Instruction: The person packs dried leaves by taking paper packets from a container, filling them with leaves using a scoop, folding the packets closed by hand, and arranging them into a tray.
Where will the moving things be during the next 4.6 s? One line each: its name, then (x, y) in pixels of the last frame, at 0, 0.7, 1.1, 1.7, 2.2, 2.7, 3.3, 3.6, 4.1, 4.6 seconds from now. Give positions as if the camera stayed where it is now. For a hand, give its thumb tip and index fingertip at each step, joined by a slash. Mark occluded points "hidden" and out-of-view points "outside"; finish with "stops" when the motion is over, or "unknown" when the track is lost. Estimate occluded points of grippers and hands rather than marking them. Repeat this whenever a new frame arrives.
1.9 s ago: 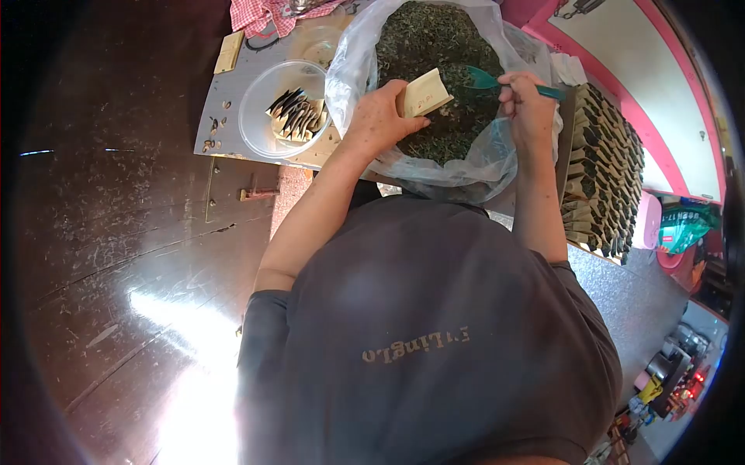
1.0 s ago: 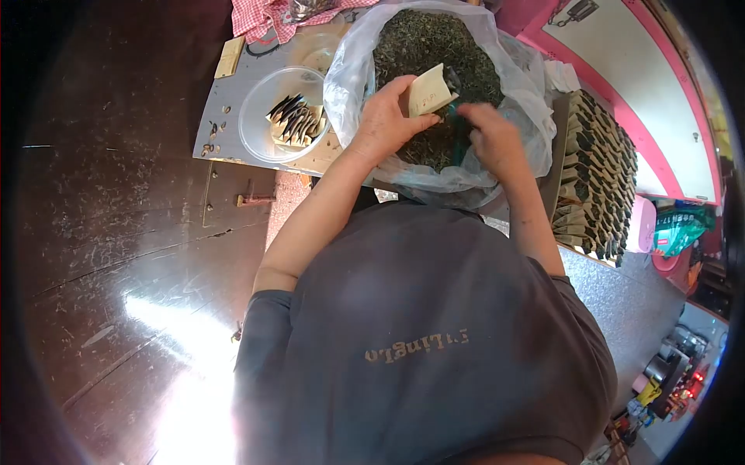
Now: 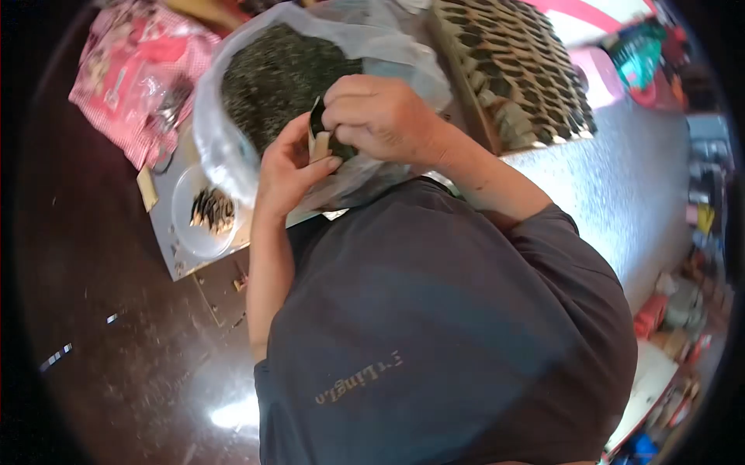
tan paper packet: (321, 134) (513, 107) (496, 104) (493, 104) hidden hidden hidden hidden hidden hidden
tan paper packet: hidden hidden hidden hidden hidden hidden (196, 205) (184, 190) (317, 137) (305, 135)
left hand: (339, 163)/(325, 113) (403, 154)/(402, 122) (398, 156)/(396, 126) (391, 156)/(390, 128) (383, 153)/(380, 125) (187, 228)/(182, 225) (188, 221)/(185, 216) (175, 223)/(168, 215) (298, 151)/(296, 151) (294, 150)/(294, 144)
right hand: (343, 128)/(334, 123) (533, 106)/(536, 106) (511, 103)/(511, 100) (505, 107)/(503, 98) (504, 114)/(506, 92) (394, 113)/(382, 102) (390, 114)/(381, 104) (342, 137)/(328, 124) (342, 136)/(325, 106) (336, 133)/(331, 122)

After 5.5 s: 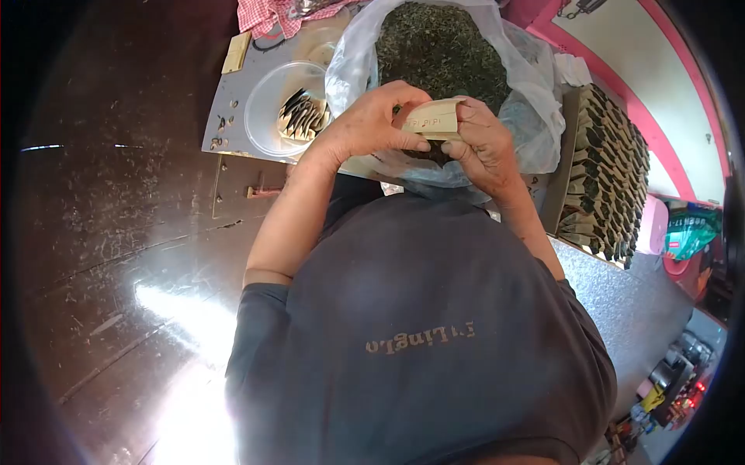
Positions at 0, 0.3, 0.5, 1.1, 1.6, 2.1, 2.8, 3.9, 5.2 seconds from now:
green plastic scoop: hidden hidden hidden (455, 125) (482, 92) (462, 93) (502, 90) (468, 103) (493, 76)
tan paper packet: (431, 120) (435, 123) (423, 113) (402, 100) (400, 95) (402, 94) (421, 91) stops
left hand: (426, 147)/(428, 104) (430, 144)/(434, 108) (424, 139)/(428, 99) (413, 128)/(404, 89) (413, 123)/(403, 84) (411, 122)/(403, 84) (423, 120)/(407, 85) stops
right hand: (445, 145)/(442, 127) (439, 155)/(431, 130) (445, 146)/(434, 125) (464, 134)/(447, 126) (477, 94)/(471, 93) (455, 89)/(441, 92) (500, 87)/(485, 85) (459, 103)/(458, 106) (487, 71)/(483, 70)

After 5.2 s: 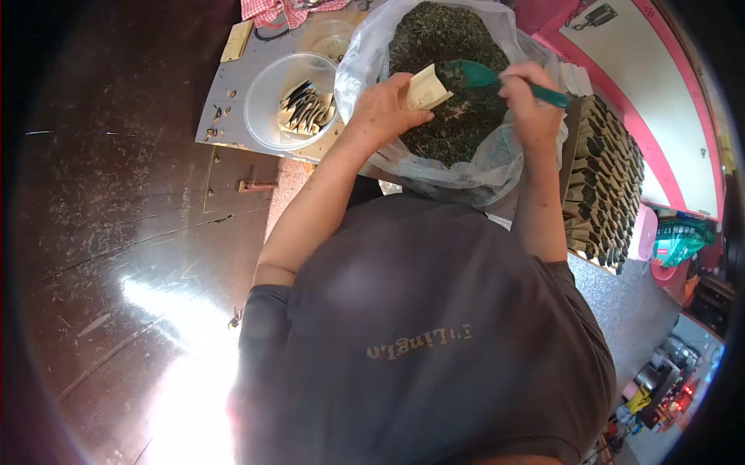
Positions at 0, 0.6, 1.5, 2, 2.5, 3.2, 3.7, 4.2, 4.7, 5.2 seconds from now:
green plastic scoop: (508, 83) (483, 88) (503, 82) (471, 104) (492, 91) (472, 127) stops
tan paper packet: (425, 91) (425, 90) (425, 92) (426, 92) (427, 93) (437, 87) (449, 98) (470, 134) (596, 238) (575, 219)
left hand: (429, 118)/(413, 83) (429, 116)/(413, 82) (428, 119)/(412, 84) (429, 119)/(411, 85) (428, 120)/(414, 87) (443, 114)/(430, 73) (457, 125)/(450, 83) (457, 158)/(472, 112) (493, 177)/(504, 149) (484, 175)/(494, 150)
right hand: (503, 78)/(499, 76) (481, 84)/(475, 85) (501, 80)/(496, 78) (464, 98)/(457, 100) (490, 84)/(481, 83) (490, 140)/(472, 122) (482, 121)/(467, 89) (495, 147)/(495, 141) (608, 249)/(613, 244) (582, 225)/(585, 226)

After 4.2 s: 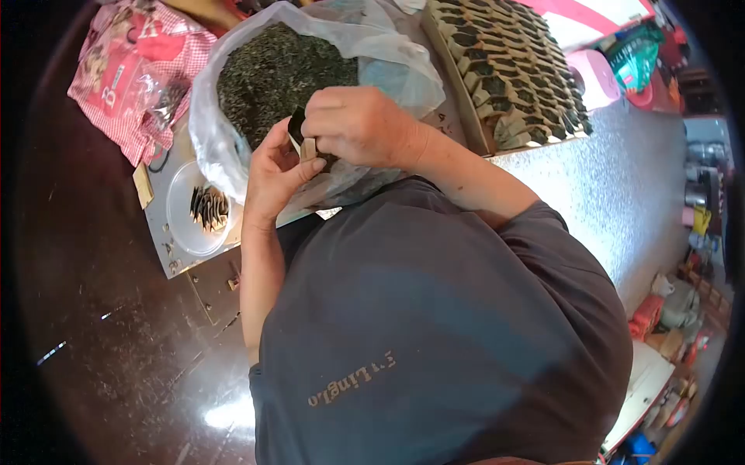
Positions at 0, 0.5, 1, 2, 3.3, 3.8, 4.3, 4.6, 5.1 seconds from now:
tan paper packet: (305, 139) (519, 123) (492, 118) (495, 123) hidden hidden hidden hidden hidden
tan paper packet: hidden hidden hidden hidden (189, 201) (160, 196) (240, 144) (263, 130) (275, 125)
left hand: (320, 164)/(305, 115) (362, 153)/(358, 119) (355, 157)/(352, 127) (354, 154)/(354, 128) (182, 203)/(183, 205) (141, 218)/(147, 219) (238, 155)/(236, 157) (263, 147)/(261, 141) (272, 131)/(269, 131)
right hand: (326, 134)/(315, 133) (541, 123)/(541, 115) (505, 118)/(507, 117) (498, 129)/(503, 111) (358, 131)/(353, 126) (322, 141)/(316, 139) (263, 168)/(233, 170) (280, 157)/(249, 159) (302, 145)/(280, 140)

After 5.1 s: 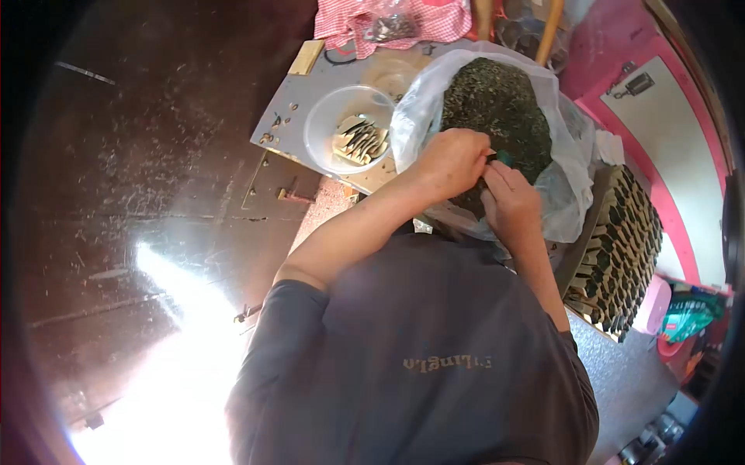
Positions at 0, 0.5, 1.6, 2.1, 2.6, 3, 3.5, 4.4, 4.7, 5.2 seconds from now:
green plastic scoop: (505, 160) (505, 160) (505, 160) (505, 160) (516, 183) (539, 170) (525, 176) (548, 155) (550, 155) (536, 157)
tan paper packet: (490, 157) (476, 141) (482, 163) (474, 155) (467, 145) (466, 144) (468, 144) (472, 146) (479, 147) (484, 150)
left hand: (484, 157)/(481, 154) (500, 180)/(499, 174) (470, 181)/(482, 149) (465, 178)/(469, 140) (463, 172)/(468, 137) (465, 172)/(467, 137) stops
right hand: (490, 188)/(485, 170) (476, 192)/(480, 166) (494, 199)/(487, 173) (525, 194)/(513, 173) (517, 184)/(507, 173) (540, 178)/(536, 161) (530, 171)/(527, 172) (557, 149)/(547, 148) (562, 149)/(554, 148) (539, 149)/(532, 150)

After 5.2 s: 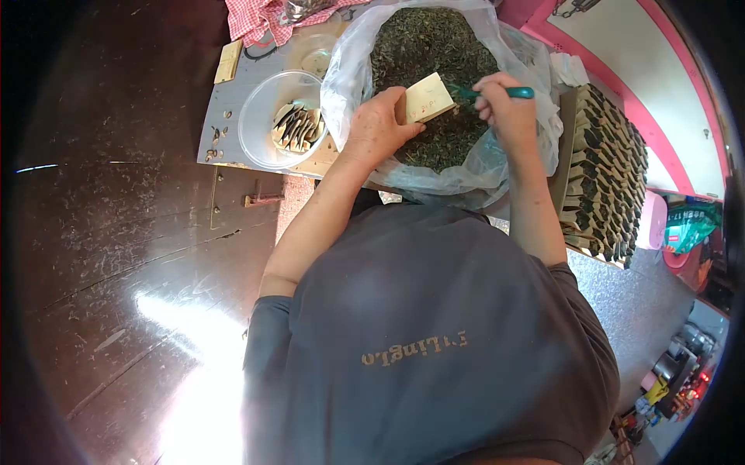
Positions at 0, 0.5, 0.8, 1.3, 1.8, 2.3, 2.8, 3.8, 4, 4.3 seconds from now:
green plastic scoop: (485, 93) (498, 74) (448, 59) (464, 92) (504, 85) (468, 102) (458, 104) (465, 99) (478, 93) (479, 110)
right hand: (488, 84)/(479, 87) (501, 74)/(493, 69) (443, 58)/(441, 50) (456, 86)/(446, 86) (514, 77)/(500, 74) (461, 102)/(453, 98) (448, 102)/(442, 107) (456, 93)/(448, 93) (480, 85)/(470, 83) (485, 99)/(481, 99)

